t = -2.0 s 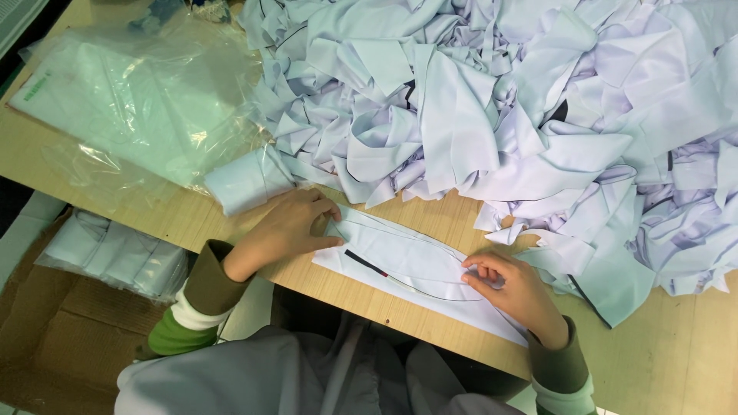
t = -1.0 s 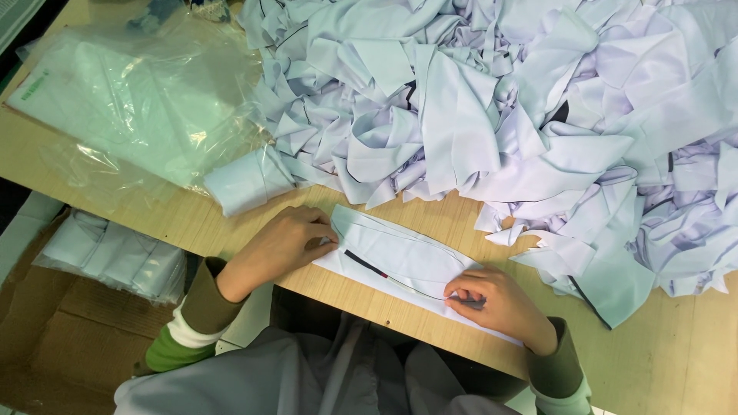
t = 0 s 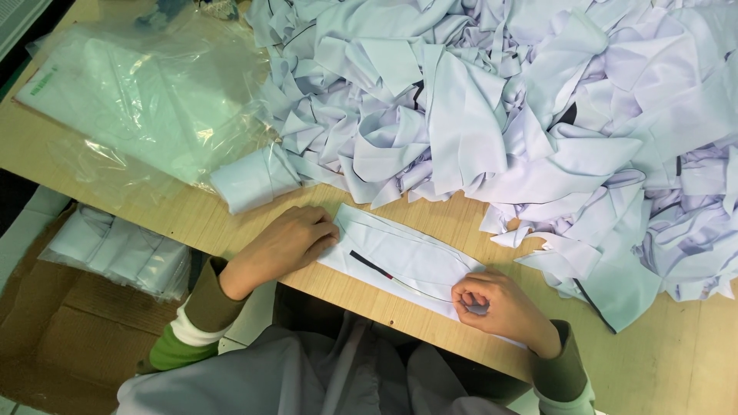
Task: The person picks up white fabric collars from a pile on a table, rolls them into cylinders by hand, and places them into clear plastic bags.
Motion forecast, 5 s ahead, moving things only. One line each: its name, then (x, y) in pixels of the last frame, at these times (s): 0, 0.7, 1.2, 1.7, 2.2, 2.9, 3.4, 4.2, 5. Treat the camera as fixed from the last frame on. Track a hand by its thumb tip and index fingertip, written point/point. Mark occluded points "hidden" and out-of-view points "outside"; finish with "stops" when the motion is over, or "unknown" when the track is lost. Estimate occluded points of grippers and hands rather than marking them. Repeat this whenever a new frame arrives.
curved white fabric piece: (405, 256) (404, 256) (406, 259) (416, 264) stops
long white fabric strip: (562, 168) (562, 168) (562, 168) (562, 168) (562, 168) (573, 163) (574, 186) (541, 131) (524, 200)
left hand: (333, 242)/(333, 242) (331, 246)/(332, 243) (345, 247)/(342, 235) (364, 241)/(367, 224) (511, 237)/(535, 217) (516, 178)/(512, 156) (553, 110)/(545, 132) (491, 107)/(523, 80) (537, 221)/(548, 198)
right hand: (456, 305)/(463, 310) (456, 304)/(464, 309) (456, 286)/(451, 281) (475, 272)/(472, 258) (539, 242)/(545, 229) (558, 207)/(595, 193) (559, 235)/(545, 215) (591, 210)/(616, 184) (517, 224)/(550, 196)

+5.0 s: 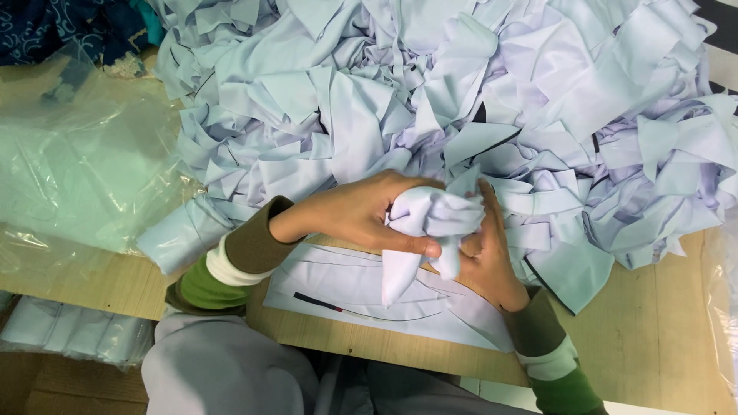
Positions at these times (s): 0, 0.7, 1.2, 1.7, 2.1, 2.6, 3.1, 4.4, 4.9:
long white fabric strip: (432, 219) (432, 161) (411, 153) (406, 137) (414, 153) (406, 153) (436, 254) (405, 285) (402, 285)
left hand: (431, 246)/(437, 223) (351, 92)/(339, 53) (383, 223)/(400, 215) (402, 218)/(407, 192) (386, 139)/(385, 92) (328, 109)/(345, 80) (325, 219)/(325, 182) (283, 251)/(277, 244) (258, 248)/(265, 247)
right hand: (445, 237)/(469, 204) (525, 211)/(533, 192) (607, 196)/(605, 203) (556, 196)/(572, 182) (442, 224)/(467, 185) (480, 220)/(486, 214) (550, 280)/(570, 224) (536, 291)/(545, 302) (530, 302)/(543, 302)

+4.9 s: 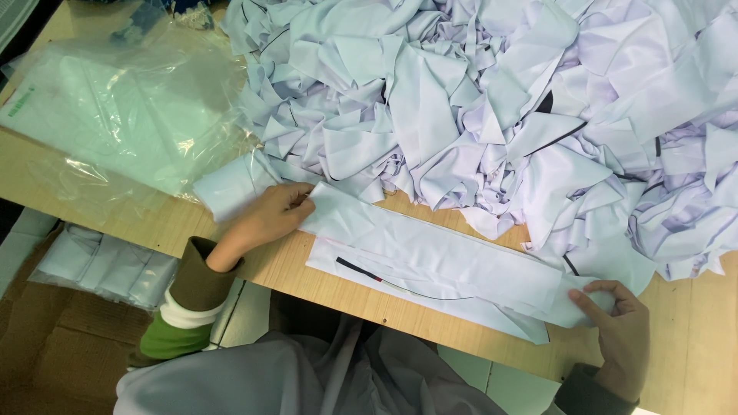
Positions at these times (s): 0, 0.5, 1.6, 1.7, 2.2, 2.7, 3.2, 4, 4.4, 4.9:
long white fabric strip: (450, 258) (459, 262) (489, 287) (488, 286) (488, 286) (421, 262) (436, 265) (428, 261) (411, 258) (431, 268)
left hand: (315, 203)/(319, 204) (304, 214)/(312, 186) (331, 235)/(324, 213) (324, 233)/(323, 210) (321, 237)/(323, 207) (320, 234)/(326, 204) (414, 252)/(400, 232) (393, 242)/(393, 219) (318, 209)/(296, 211) (339, 231)/(331, 230)
right hand: (572, 292)/(584, 294) (599, 299)/(619, 282) (654, 331)/(674, 302) (656, 331)/(672, 300) (648, 327)/(672, 308) (506, 289)/(500, 236) (539, 282)/(534, 277) (516, 281)/(521, 272) (504, 281)/(512, 290) (527, 291)/(537, 301)

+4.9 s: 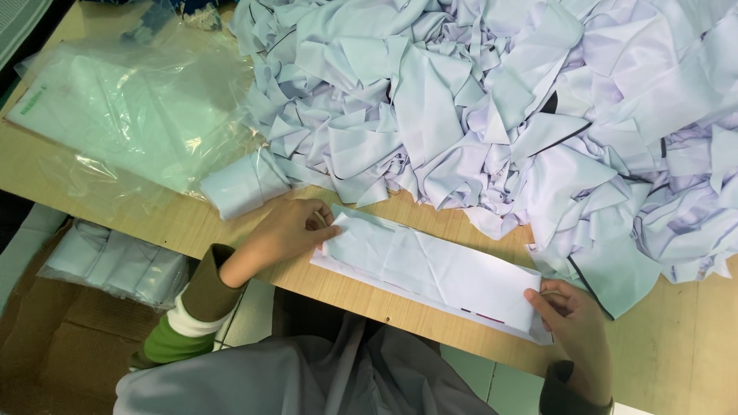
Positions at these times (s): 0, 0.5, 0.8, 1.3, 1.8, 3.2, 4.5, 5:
tapered white fabric piece: (453, 175) (453, 175) (453, 175) (453, 175) (453, 175) (453, 175) (453, 189) (429, 223)
left hand: (341, 231)/(332, 230) (337, 231)/(330, 222) (335, 231)/(329, 224) (343, 250)/(343, 233) (342, 254)/(341, 235) (405, 210)/(411, 184) (349, 181)/(351, 166) (341, 197)/(349, 197)
right hand: (527, 293)/(537, 303) (528, 297)/(530, 300) (526, 298)/(531, 291) (508, 322)/(507, 304) (522, 329)/(520, 309) (464, 222)/(460, 190) (530, 176)/(523, 182) (549, 229)/(541, 249)

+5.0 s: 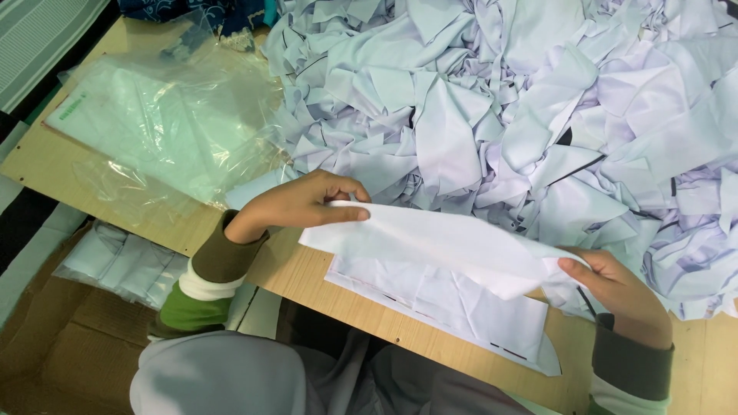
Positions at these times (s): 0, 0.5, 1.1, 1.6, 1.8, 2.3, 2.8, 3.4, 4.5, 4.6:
tapered white fabric piece: (444, 246) (441, 268) (432, 272) (437, 272) (443, 272) (437, 278) (448, 258) (474, 258) (484, 256) (489, 263)
left hand: (364, 217)/(370, 218) (345, 231)/(350, 226) (321, 234)/(320, 215) (316, 238)/(317, 229) (311, 240)/(313, 230) (311, 239)/(313, 239) (316, 232)/(312, 221) (442, 262)/(440, 254) (421, 229)/(408, 232) (436, 242)/(412, 242)
right hand: (562, 259)/(553, 279) (523, 274)/(527, 277) (522, 271)/(520, 267) (525, 269)/(530, 271) (551, 264)/(542, 267) (550, 309)/(536, 307) (547, 236)/(549, 231) (545, 229)/(544, 230) (562, 246)/(555, 244) (568, 253)/(561, 254)

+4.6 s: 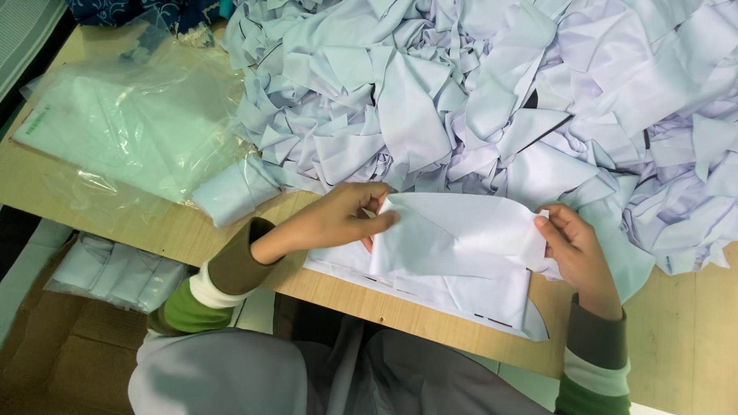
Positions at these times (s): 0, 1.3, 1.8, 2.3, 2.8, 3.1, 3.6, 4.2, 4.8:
tapered white fabric piece: (455, 236) (413, 270) (416, 264) (419, 263) (414, 262) (413, 268) (409, 267) (416, 268) (416, 270)
left hand: (395, 219)/(371, 221) (332, 239)/(328, 219) (319, 234)/(326, 217) (327, 237)/(328, 215) (322, 226)/(326, 211) (321, 229)/(321, 216) (321, 229)/(328, 209) (326, 237)/(312, 238) (340, 241)/(324, 209)
right hand: (540, 220)/(535, 222) (478, 267)/(476, 238) (494, 252)/(493, 242) (501, 254)/(491, 225) (486, 243)/(486, 212) (496, 263)/(493, 261) (477, 308)/(474, 297) (501, 277)/(503, 278) (492, 278)/(498, 255)

